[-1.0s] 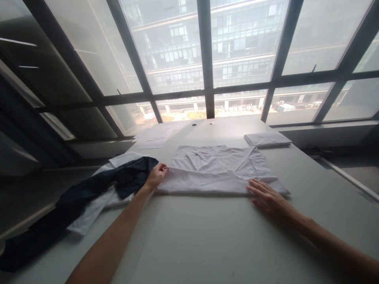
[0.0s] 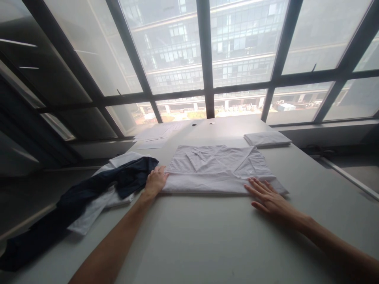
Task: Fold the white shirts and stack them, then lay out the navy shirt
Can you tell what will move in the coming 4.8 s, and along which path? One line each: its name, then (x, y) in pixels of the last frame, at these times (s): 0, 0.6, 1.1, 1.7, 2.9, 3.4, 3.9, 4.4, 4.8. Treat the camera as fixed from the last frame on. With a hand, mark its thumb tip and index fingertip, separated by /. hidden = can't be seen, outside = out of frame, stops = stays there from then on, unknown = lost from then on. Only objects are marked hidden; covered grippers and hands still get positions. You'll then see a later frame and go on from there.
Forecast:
white shirt: (219, 170) (220, 170) (219, 170) (218, 170) (218, 170) (222, 183) (216, 186) stops
left hand: (168, 172)/(167, 167) (196, 185)/(196, 174) (196, 185)/(196, 174) unknown
right hand: (252, 204)/(244, 186) (249, 202)/(242, 184) (198, 197)/(198, 180) (261, 191)/(255, 175) (213, 201)/(208, 185) (226, 226)/(212, 207) (242, 155)/(240, 153) (237, 155)/(235, 153) (240, 155)/(241, 157)

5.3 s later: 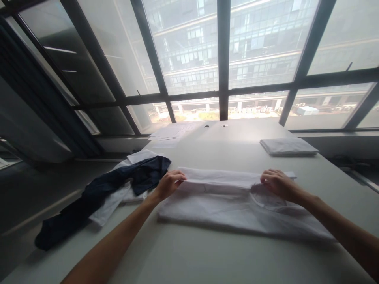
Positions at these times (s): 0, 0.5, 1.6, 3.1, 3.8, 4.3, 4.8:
left hand: (184, 179)/(187, 182) (183, 186)/(187, 187) (189, 175)/(189, 167) (179, 186)/(176, 180) (199, 174)/(199, 167) (210, 184)/(211, 173) (210, 184)/(212, 173)

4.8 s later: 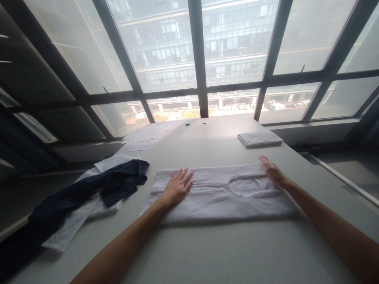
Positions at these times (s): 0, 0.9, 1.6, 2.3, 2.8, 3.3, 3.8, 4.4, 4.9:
left hand: (191, 182)/(192, 172) (191, 181)/(192, 172) (239, 191)/(234, 173) (172, 179)/(169, 171) (167, 177)/(164, 169) (185, 187)/(185, 175) (185, 188)/(185, 176) (170, 177)/(171, 170) (153, 195)/(149, 195)
right hand: (262, 159)/(257, 155) (244, 174)/(242, 165) stops

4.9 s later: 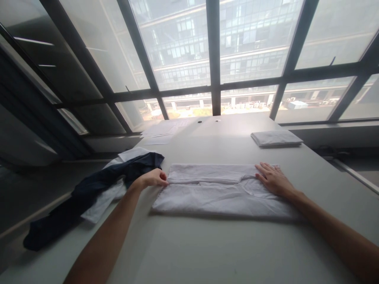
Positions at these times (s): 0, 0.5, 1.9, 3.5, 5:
white shirt: (224, 189) (225, 189) (224, 190) (222, 189) (209, 188)
left hand: (168, 185)/(165, 184) (166, 186)/(164, 185) (181, 172)/(181, 165) (251, 183)/(245, 170) unknown

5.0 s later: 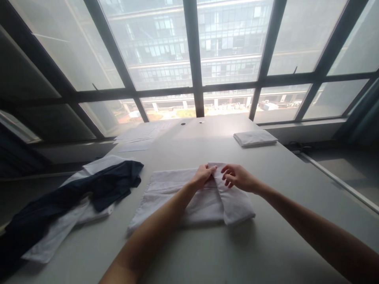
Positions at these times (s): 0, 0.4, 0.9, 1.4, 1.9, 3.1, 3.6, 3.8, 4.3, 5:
right hand: (221, 179)/(221, 176) (229, 215)/(218, 196) (214, 222)/(209, 198) (216, 226)/(208, 207) (225, 199)/(223, 181) (227, 199)/(223, 182) (226, 198)/(223, 182) (227, 195)/(223, 183) (224, 193)/(222, 180) (222, 166)/(223, 160)

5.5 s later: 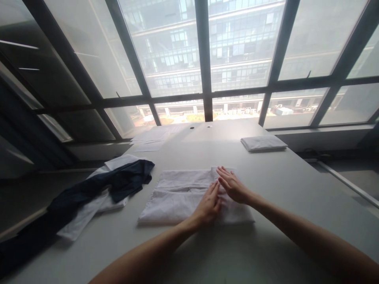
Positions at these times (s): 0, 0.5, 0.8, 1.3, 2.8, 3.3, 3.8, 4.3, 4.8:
left hand: (220, 201)/(221, 184) (215, 196)/(217, 197) (222, 204)/(223, 200) (235, 232)/(239, 206) (232, 230)/(238, 206) (232, 231)/(238, 206) unknown
right hand: (220, 178)/(217, 170) (219, 183)/(216, 174) (220, 182)/(217, 173) (220, 181)/(217, 173) (227, 174)/(229, 167) (223, 176)/(221, 167) (231, 169)/(232, 163) (221, 180)/(216, 170) (219, 178)/(215, 169)

